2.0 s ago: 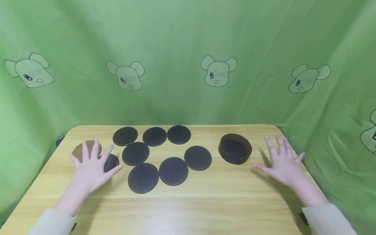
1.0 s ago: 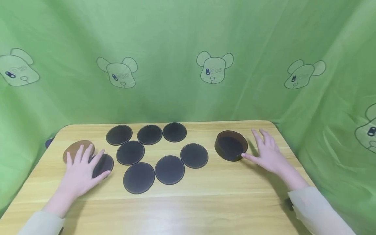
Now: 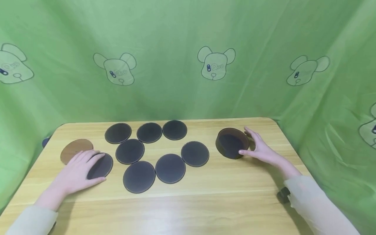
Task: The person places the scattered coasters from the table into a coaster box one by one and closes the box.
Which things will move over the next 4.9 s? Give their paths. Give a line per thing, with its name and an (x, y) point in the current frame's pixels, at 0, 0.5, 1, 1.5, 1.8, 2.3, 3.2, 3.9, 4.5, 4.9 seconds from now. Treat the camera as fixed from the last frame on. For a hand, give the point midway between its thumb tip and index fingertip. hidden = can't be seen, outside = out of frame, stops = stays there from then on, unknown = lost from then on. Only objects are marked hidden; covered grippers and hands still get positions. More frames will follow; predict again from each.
round black coaster: (100, 166) (100, 166) (101, 168) (104, 163) (112, 158) (132, 150) (180, 141) (212, 141) (227, 140) (231, 141)
left hand: (116, 165) (115, 165) (116, 166) (119, 162) (126, 157) (144, 149) (191, 140) (222, 140) (236, 140) (239, 141)

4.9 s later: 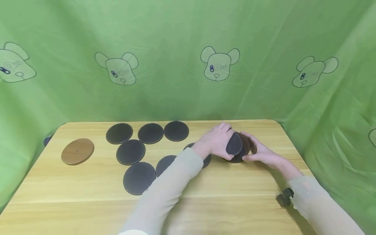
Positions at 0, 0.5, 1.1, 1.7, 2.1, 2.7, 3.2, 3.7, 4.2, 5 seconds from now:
left hand: (242, 144) (245, 147) (247, 147) (244, 146) (237, 142) (214, 134) (193, 128) (168, 126) (151, 126) (135, 128)

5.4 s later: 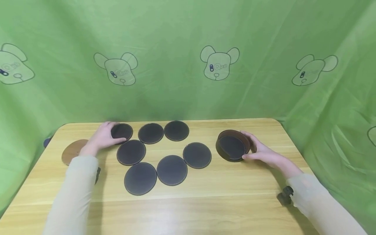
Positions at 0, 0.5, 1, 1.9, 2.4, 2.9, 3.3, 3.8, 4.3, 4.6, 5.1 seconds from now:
round black coaster: (120, 133) (119, 132) (119, 132) (120, 132) (125, 131) (136, 130) (149, 129) (166, 130) (186, 131) (200, 134) (219, 138)
left hand: (133, 131) (131, 131) (131, 132) (130, 132) (135, 130) (147, 129) (158, 129) (175, 129) (194, 131) (207, 132) (226, 137)

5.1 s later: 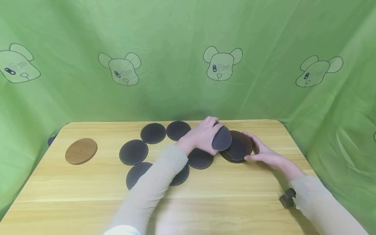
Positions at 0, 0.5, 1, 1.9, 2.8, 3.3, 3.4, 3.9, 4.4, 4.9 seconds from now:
round black coaster: (221, 138) (234, 140) (239, 144) (240, 147) (236, 148) stops
left hand: (229, 138) (241, 141) (245, 144) (246, 147) (242, 146) (229, 138) (225, 137) (201, 132) (179, 133) (163, 137)

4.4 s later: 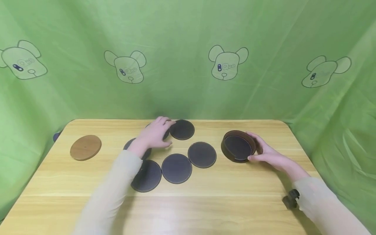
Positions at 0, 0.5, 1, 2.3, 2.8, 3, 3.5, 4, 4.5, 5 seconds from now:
round black coaster: (130, 145) (130, 145) (130, 145) (137, 149) (136, 149) (134, 149) (135, 146) (147, 144) (166, 140) (186, 138)
left hand: (183, 131) (166, 136) (156, 141) (151, 149) (149, 149) (149, 148) (149, 145) (161, 142) (180, 139) (197, 138)

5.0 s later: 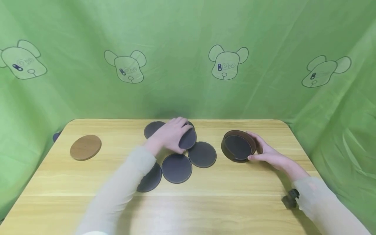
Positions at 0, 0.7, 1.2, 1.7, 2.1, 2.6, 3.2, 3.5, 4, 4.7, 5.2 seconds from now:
round black coaster: (187, 138) (217, 140) (233, 142) (240, 144) (242, 147) (243, 147) (242, 147) (239, 147) stops
left hand: (197, 138) (227, 140) (242, 142) (249, 145) (251, 146) (253, 147) (252, 146) (246, 144) (231, 136) (205, 129) (188, 128)

